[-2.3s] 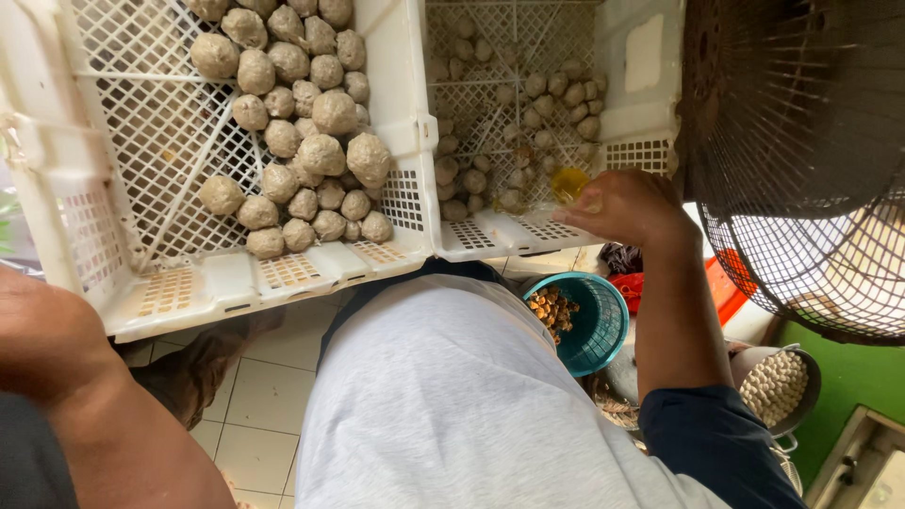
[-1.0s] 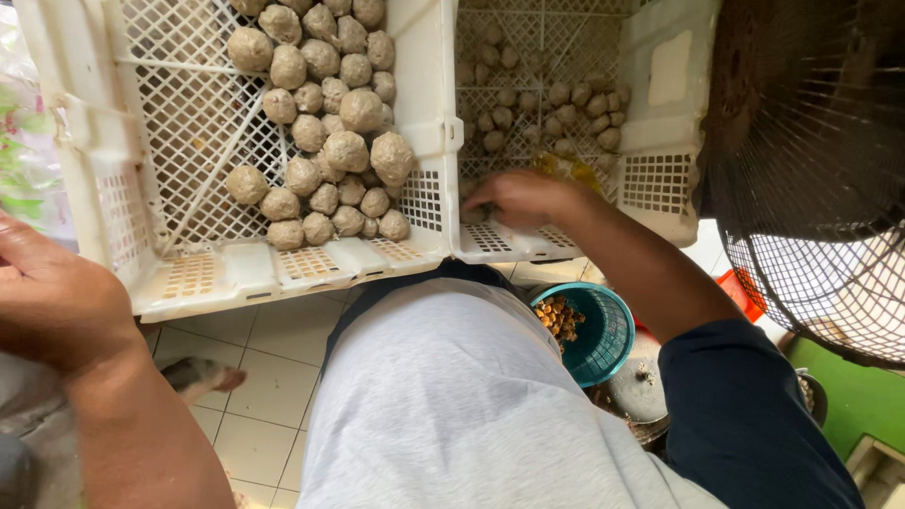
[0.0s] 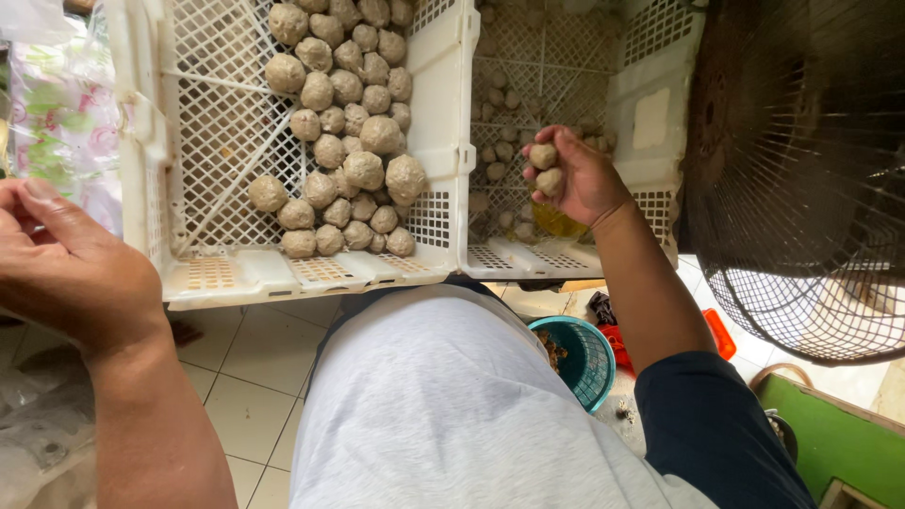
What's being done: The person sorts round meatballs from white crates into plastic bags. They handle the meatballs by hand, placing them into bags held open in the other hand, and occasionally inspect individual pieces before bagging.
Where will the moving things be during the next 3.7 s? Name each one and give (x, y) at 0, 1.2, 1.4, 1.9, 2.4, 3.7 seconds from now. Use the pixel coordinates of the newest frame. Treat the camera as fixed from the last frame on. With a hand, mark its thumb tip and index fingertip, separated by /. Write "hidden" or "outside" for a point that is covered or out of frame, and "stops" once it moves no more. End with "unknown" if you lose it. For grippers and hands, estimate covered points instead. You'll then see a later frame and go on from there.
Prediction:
handful of small grey meatballs: (546, 168) (497, 217) (486, 198) (452, 135) (400, 39) hidden
left hand: (38, 205)/(66, 208) (42, 209)/(62, 201) (36, 202)/(66, 203) (38, 196)/(55, 196) (37, 190)/(49, 194) (43, 226)/(74, 227)
right hand: (555, 138)/(541, 138) (491, 227)/(491, 196) (503, 228)/(492, 222) (489, 213)/(464, 192) (395, 16)/outside (506, 186)/(516, 173)

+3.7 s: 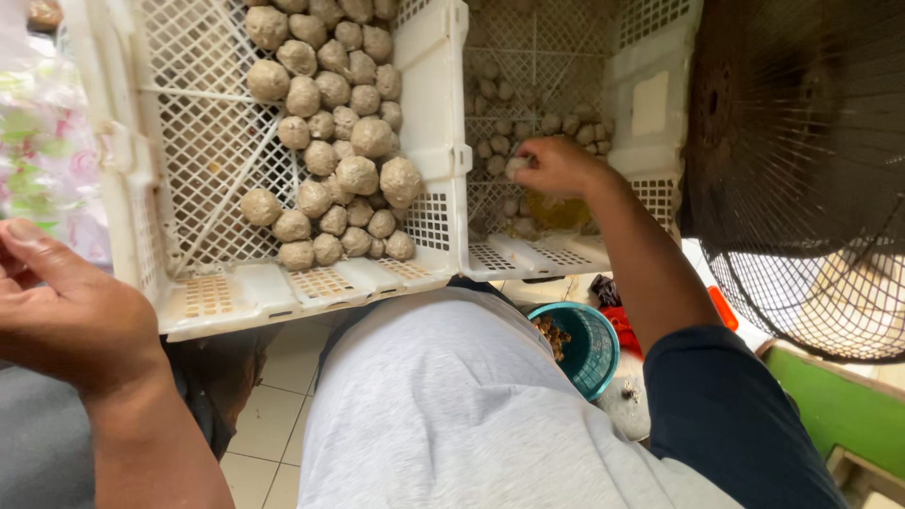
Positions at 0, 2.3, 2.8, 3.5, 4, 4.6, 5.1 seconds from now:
small bright yellow plastic packet: (557, 211) (515, 161) (477, 220) stops
right hand: (501, 174)/(510, 158) (553, 195)/(553, 202) (494, 220)/(499, 216) (564, 177)/(580, 126) (524, 186)/(547, 121) (526, 180)/(536, 152) (535, 157)/(540, 139)

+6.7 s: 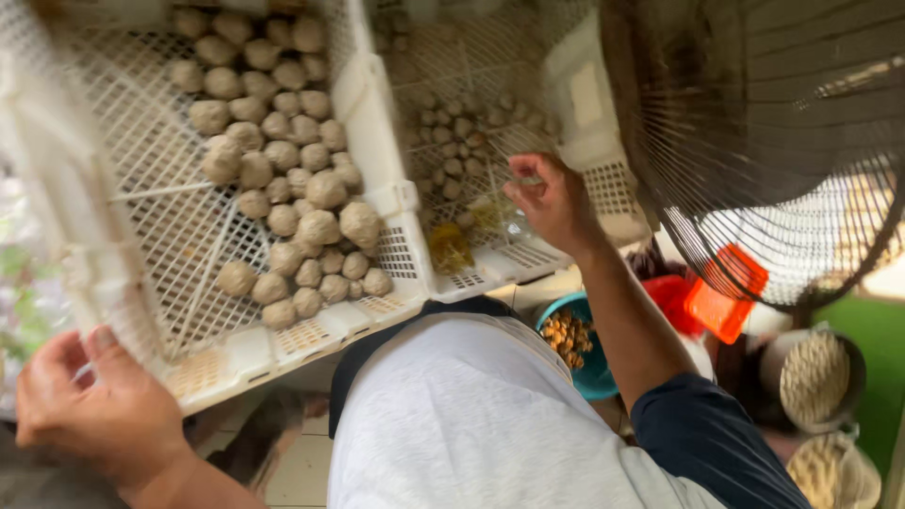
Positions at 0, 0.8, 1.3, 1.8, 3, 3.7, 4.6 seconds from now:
blue plastic colander with fried pieces: (577, 346) (577, 346) (577, 346) (577, 346) (577, 351) (581, 412) (635, 464)
right hand: (507, 183)/(514, 158) outside (557, 506)/(559, 503) (562, 501)/(554, 499) (548, 379)/(543, 373) (571, 493)/(569, 492) outside

